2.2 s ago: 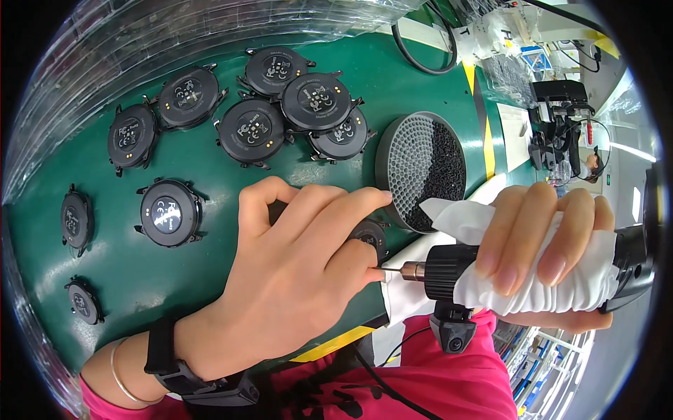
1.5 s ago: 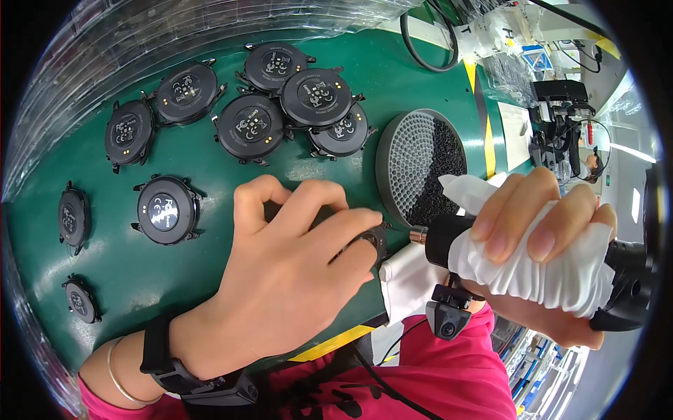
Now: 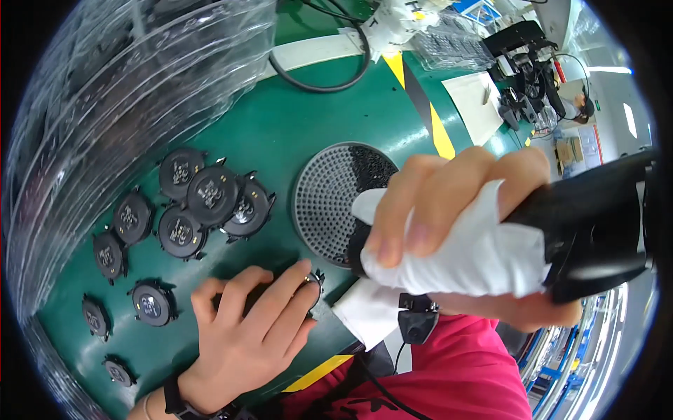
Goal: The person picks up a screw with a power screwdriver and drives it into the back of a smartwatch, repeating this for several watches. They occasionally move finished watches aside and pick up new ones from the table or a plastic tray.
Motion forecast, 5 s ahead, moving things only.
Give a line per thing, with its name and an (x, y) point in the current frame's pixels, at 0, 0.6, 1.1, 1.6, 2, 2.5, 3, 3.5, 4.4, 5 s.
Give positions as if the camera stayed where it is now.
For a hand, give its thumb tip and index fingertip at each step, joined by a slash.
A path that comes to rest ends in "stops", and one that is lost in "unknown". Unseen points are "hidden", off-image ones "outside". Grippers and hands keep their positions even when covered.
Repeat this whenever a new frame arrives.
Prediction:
power screwdriver wrapped in white cloth: (505, 241) (493, 247) (464, 278) (464, 275) (473, 233) (473, 241) (452, 274) (453, 264) (447, 237) (444, 280)
left hand: (302, 321)/(305, 288) (299, 305)/(307, 276) (301, 298)/(312, 276) (310, 303)/(313, 272) (301, 301)/(312, 270) (299, 292)/(306, 263) (302, 293)/(306, 268) (305, 291)/(311, 270) (296, 291)/(303, 266) (295, 292)/(302, 263)
right hand: (567, 333)/(501, 208) (548, 353)/(499, 222) (506, 373)/(472, 265) (527, 370)/(480, 242) (543, 338)/(495, 181) (547, 347)/(519, 187) (542, 363)/(505, 211) (573, 327)/(510, 186) (555, 331)/(482, 174) (533, 382)/(480, 249)

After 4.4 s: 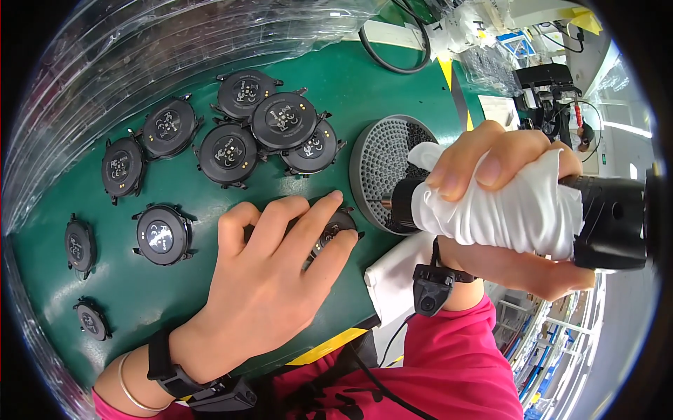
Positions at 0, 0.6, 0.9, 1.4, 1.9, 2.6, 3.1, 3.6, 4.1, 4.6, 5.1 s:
power screwdriver wrapped in white cloth: (510, 213) (514, 246) (501, 280) (503, 271) (498, 277) (513, 228) (516, 227) (541, 230) (546, 215) (549, 204) (547, 201)
round black smartwatch: (333, 231) (333, 231) (333, 231) (333, 231) (333, 231) (333, 231) (328, 237) (321, 143) hidden hidden hidden
left hand: (319, 264)/(335, 237) (318, 265)/(334, 233) (323, 267)/(340, 235) (326, 266)/(342, 232) (324, 266)/(340, 233) (349, 319)/(358, 298) (313, 272)/(327, 207) (295, 190)/(339, 107) (291, 152)/(329, 89) (298, 178)/(346, 126) (304, 141)/(337, 109)
right hand: (578, 312)/(564, 154) (570, 350)/(570, 202) (560, 362)/(554, 223) (546, 378)/(532, 243) (575, 348)/(554, 207) (563, 341)/(582, 161) (551, 345)/(574, 165) (535, 355)/(561, 175) (542, 335)/(539, 158) (543, 330)/(530, 141) (589, 273)/(587, 150)

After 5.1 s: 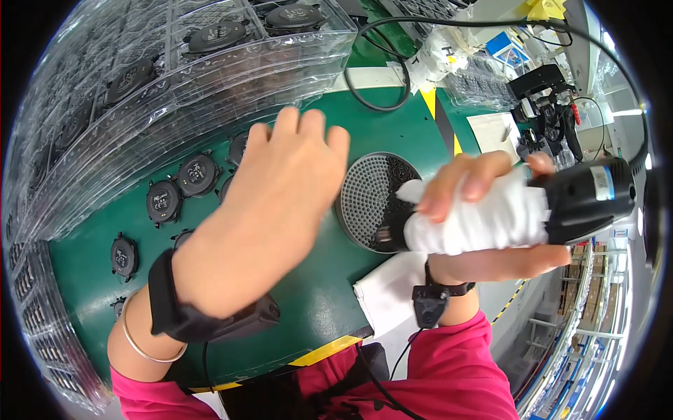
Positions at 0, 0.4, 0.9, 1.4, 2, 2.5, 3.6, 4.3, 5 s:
power screwdriver wrapped in white cloth: (505, 213) (515, 200) (507, 191) (503, 182) (509, 184) (481, 208) (403, 234) (393, 246) (442, 252)
round black smartwatch: (242, 149) (242, 149) (249, 153) (289, 226) (308, 232) (312, 241) (330, 257) stops
round black smartwatch: (229, 190) (229, 190) (248, 201) (286, 275) (302, 279) (302, 279) (302, 279) hidden hidden
round black smartwatch: (197, 174) (197, 174) (200, 174) (231, 243) (259, 245) (253, 253) (254, 266) stops
round black smartwatch: (163, 201) (163, 201) (166, 202) (191, 245) (212, 255) stops
left hand: (299, 184)/(321, 156) (354, 266)/(359, 256) (254, 233)/(253, 166) (286, 311)/(287, 242) (199, 305)/(175, 244) (302, 283)/(315, 247) (311, 290)/(330, 255) (313, 289)/(326, 255) (312, 290)/(325, 253)
right hand: (569, 279)/(538, 155) (586, 248)/(561, 146) (578, 230)/(539, 140) (567, 218)/(518, 136) (582, 242)/(530, 128) (546, 322)/(488, 152) (446, 385)/(405, 197) (431, 407)/(398, 224) (478, 408)/(475, 316)

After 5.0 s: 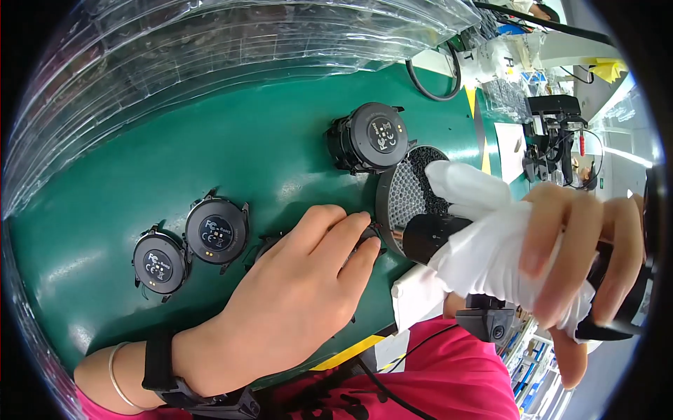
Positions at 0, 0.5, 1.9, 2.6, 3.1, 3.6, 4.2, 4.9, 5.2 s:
power screwdriver wrapped in white cloth: (520, 262) (515, 265) (525, 231) (522, 242) (513, 266) (501, 284) (517, 239) (510, 265) (512, 266)
round black smartwatch: (363, 239) (363, 239) (363, 239) hidden hidden hidden (346, 246) (353, 245) (353, 245)
right hand: (535, 397)/(564, 323) (545, 393)/(564, 319) (606, 337)/(615, 223) (591, 343)/(576, 255) (560, 380)/(566, 296) (534, 403)/(567, 314) (595, 344)/(606, 231) (573, 363)/(566, 277) (587, 366)/(578, 288)

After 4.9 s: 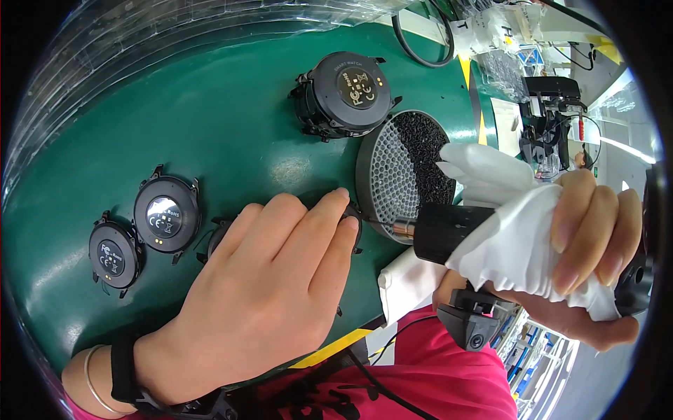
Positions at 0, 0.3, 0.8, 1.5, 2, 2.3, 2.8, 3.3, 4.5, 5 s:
power screwdriver wrapped in white cloth: (531, 248) (531, 249) (527, 274) (530, 247) (527, 245) (525, 260) (522, 269) (535, 217) (525, 254) (522, 269)
left hand: (306, 268)/(338, 223) (311, 268)/(339, 224) (326, 279)/(332, 264) (329, 273)/(342, 250) unknown
right hand: (596, 364)/(599, 263) (609, 366)/(605, 277) unknown

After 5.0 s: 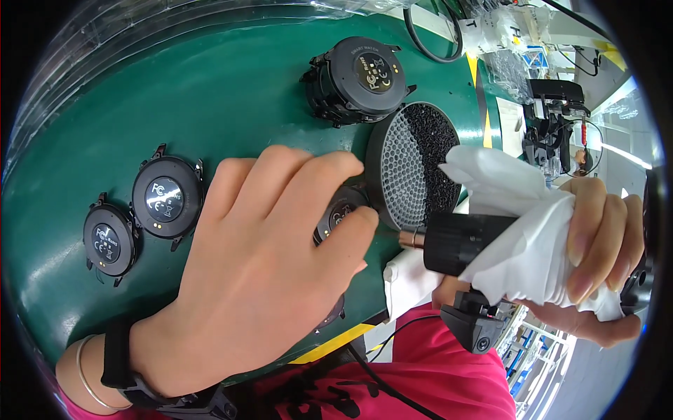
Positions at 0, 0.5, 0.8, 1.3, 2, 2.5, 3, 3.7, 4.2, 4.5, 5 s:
power screwdriver wrapped in white cloth: (531, 257) (531, 274) (533, 261) (534, 251) (522, 279) (571, 172) (583, 126) (549, 50) (551, 65) (583, 99) (568, 188)
left hand: (328, 259)/(353, 220) (333, 268)/(337, 253) (332, 265)/(350, 237) unknown

